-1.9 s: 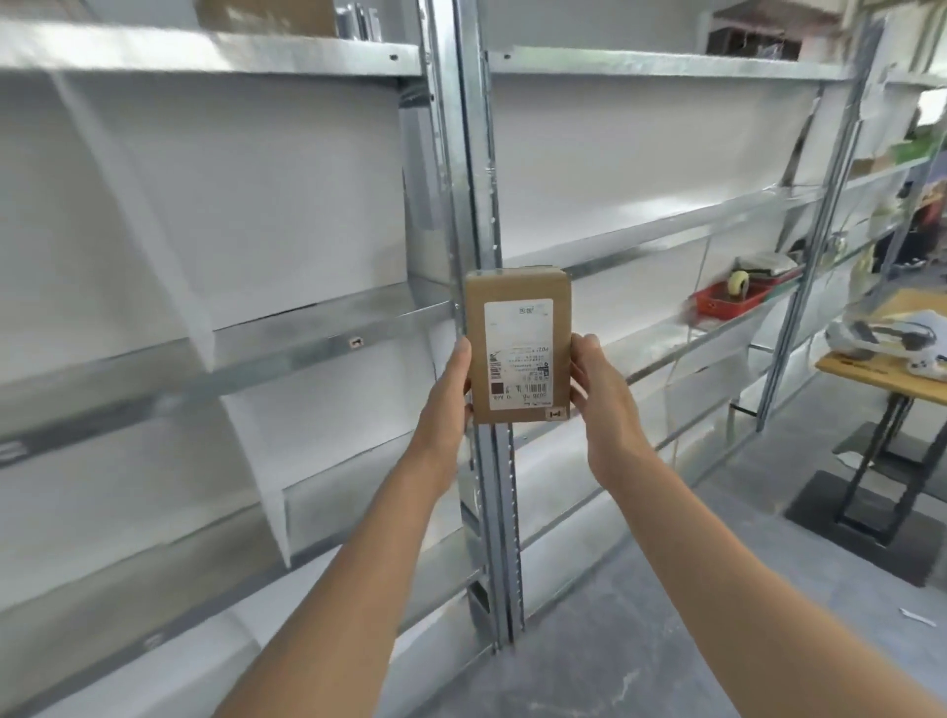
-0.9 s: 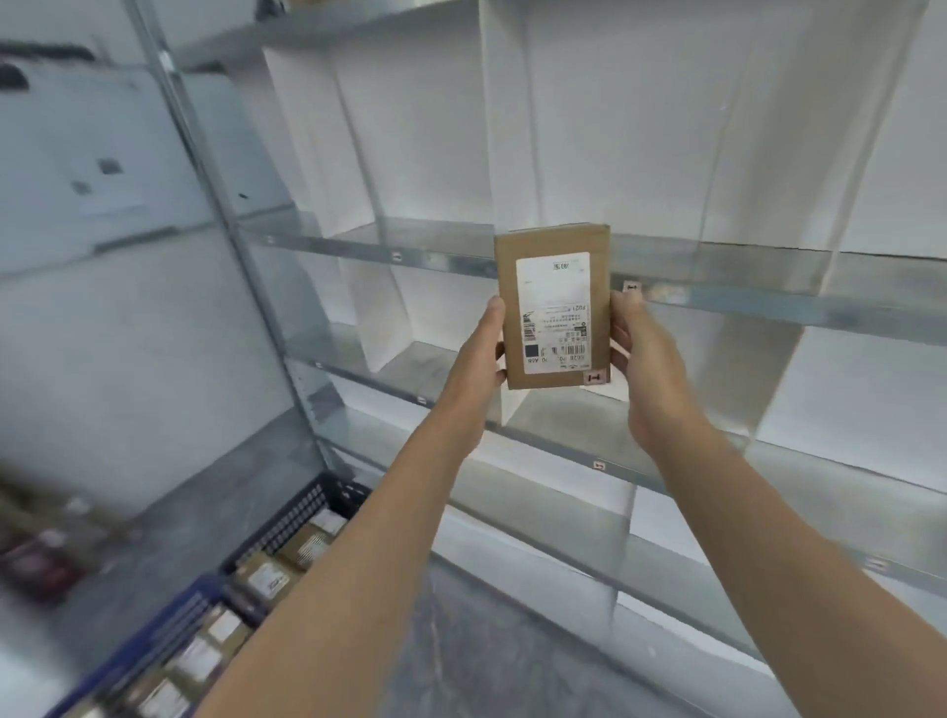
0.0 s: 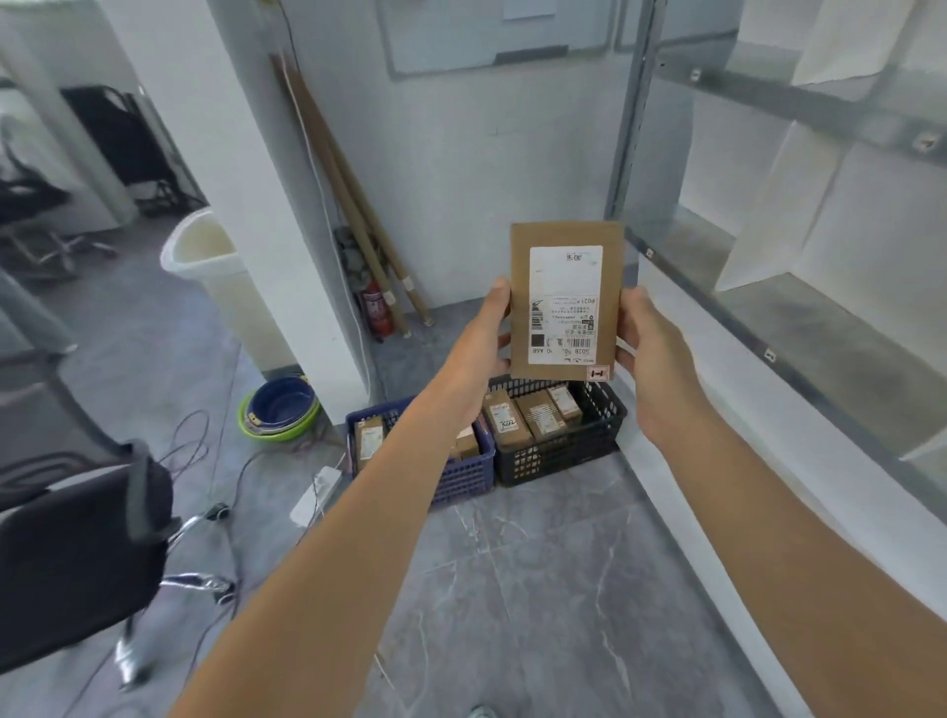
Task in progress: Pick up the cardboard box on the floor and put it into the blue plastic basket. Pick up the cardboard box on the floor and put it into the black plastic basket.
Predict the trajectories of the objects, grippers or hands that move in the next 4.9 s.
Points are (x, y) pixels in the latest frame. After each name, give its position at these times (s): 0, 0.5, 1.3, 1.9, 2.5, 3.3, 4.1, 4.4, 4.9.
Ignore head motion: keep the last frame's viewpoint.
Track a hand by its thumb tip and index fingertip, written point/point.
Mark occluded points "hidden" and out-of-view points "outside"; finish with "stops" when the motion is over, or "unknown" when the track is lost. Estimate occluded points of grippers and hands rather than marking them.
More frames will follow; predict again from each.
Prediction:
plain cardboard box with large white label: (565, 302) (403, 284) (389, 346) (391, 407) (392, 419) (394, 418) (386, 354) (386, 354) hidden
left hand: (504, 282)/(528, 289) (379, 289)/(402, 295) (366, 346)/(384, 359) (377, 396)/(381, 427) (384, 416)/(388, 424) (385, 414)/(386, 422) (407, 226)/(413, 241) (443, 135)/(456, 149) (574, 95)/(594, 112)
right hand: (631, 292)/(587, 301) (471, 289)/(450, 304) (415, 348)/(406, 357) (409, 404)/(403, 409) (404, 414)/(405, 425) (405, 410)/(413, 419) (455, 225)/(460, 233) (488, 129)/(492, 135) (611, 81)/(636, 96)

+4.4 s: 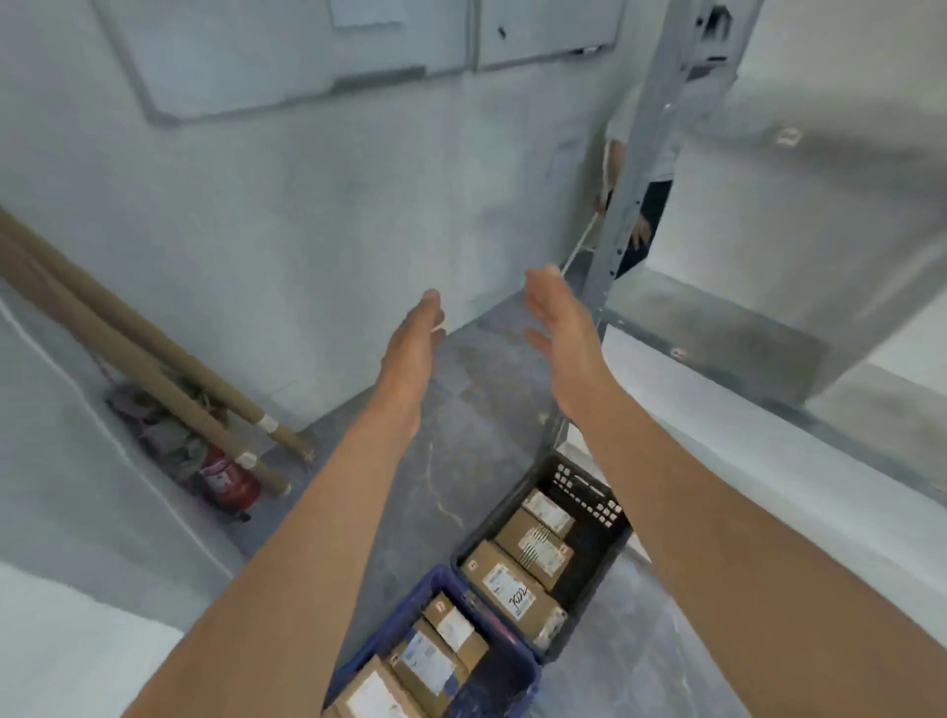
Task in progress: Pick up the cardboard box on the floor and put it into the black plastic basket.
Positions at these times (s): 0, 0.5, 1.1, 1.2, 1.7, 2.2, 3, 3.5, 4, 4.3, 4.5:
left hand: (434, 293)/(449, 304) outside unknown
right hand: (539, 272)/(523, 271) outside unknown

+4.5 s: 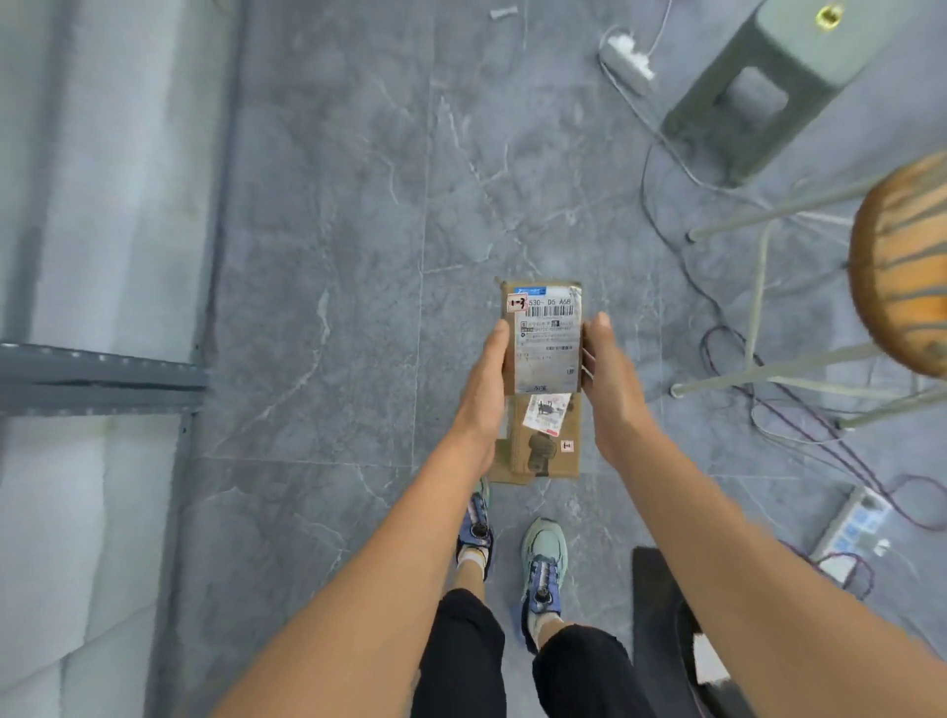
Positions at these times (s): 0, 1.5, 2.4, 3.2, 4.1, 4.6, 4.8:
small cardboard box with blue-marked white label: (545, 339) hidden hidden outside outside outside outside

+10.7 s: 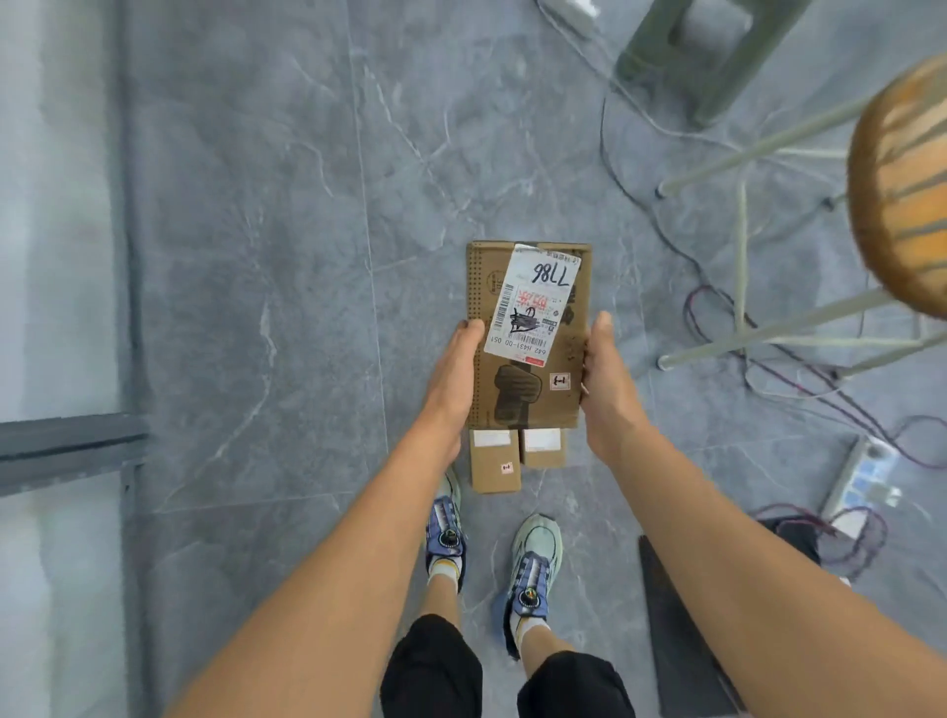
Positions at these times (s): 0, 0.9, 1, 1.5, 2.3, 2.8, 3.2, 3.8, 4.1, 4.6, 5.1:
printed cardboard box marked 7786: (527, 336) hidden hidden hidden hidden hidden hidden hidden hidden hidden outside

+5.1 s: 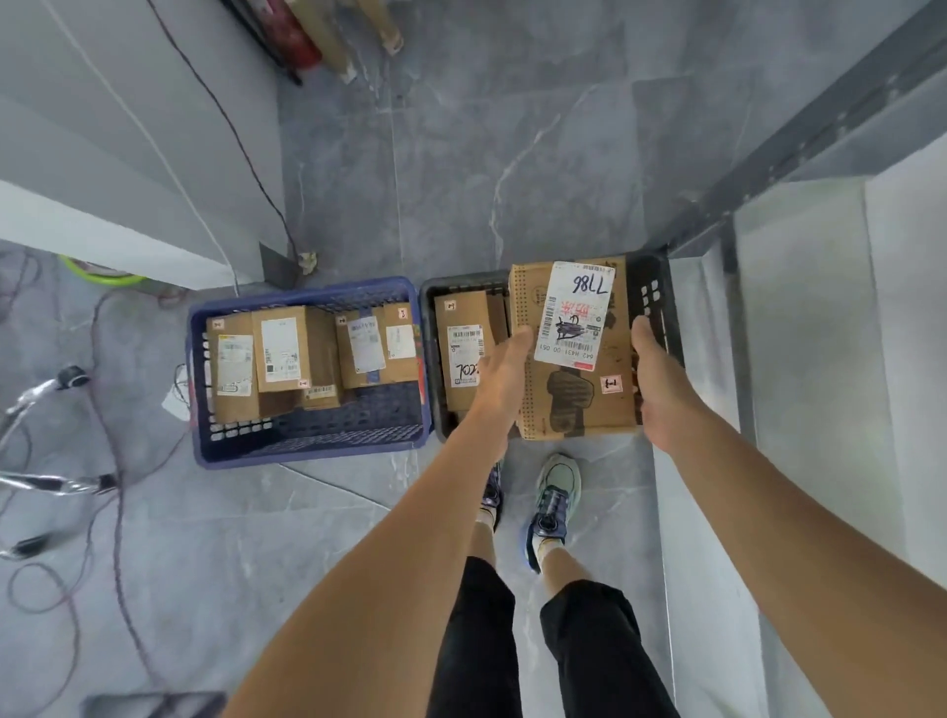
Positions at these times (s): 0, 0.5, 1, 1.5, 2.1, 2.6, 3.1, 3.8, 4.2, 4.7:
printed cardboard box marked 7786: (574, 349) (536, 336) (525, 330) (525, 329) (551, 367) (551, 367) (551, 367) hidden hidden hidden
left hand: (532, 316)/(531, 339) (514, 326)/(508, 346) (514, 321)/(505, 335) (504, 324)/(499, 333) (547, 47)/(520, 118) unknown
right hand: (637, 319)/(598, 343) (577, 317)/(569, 331) (558, 309)/(551, 326) (560, 304)/(555, 316) (731, 86)/(700, 103) unknown

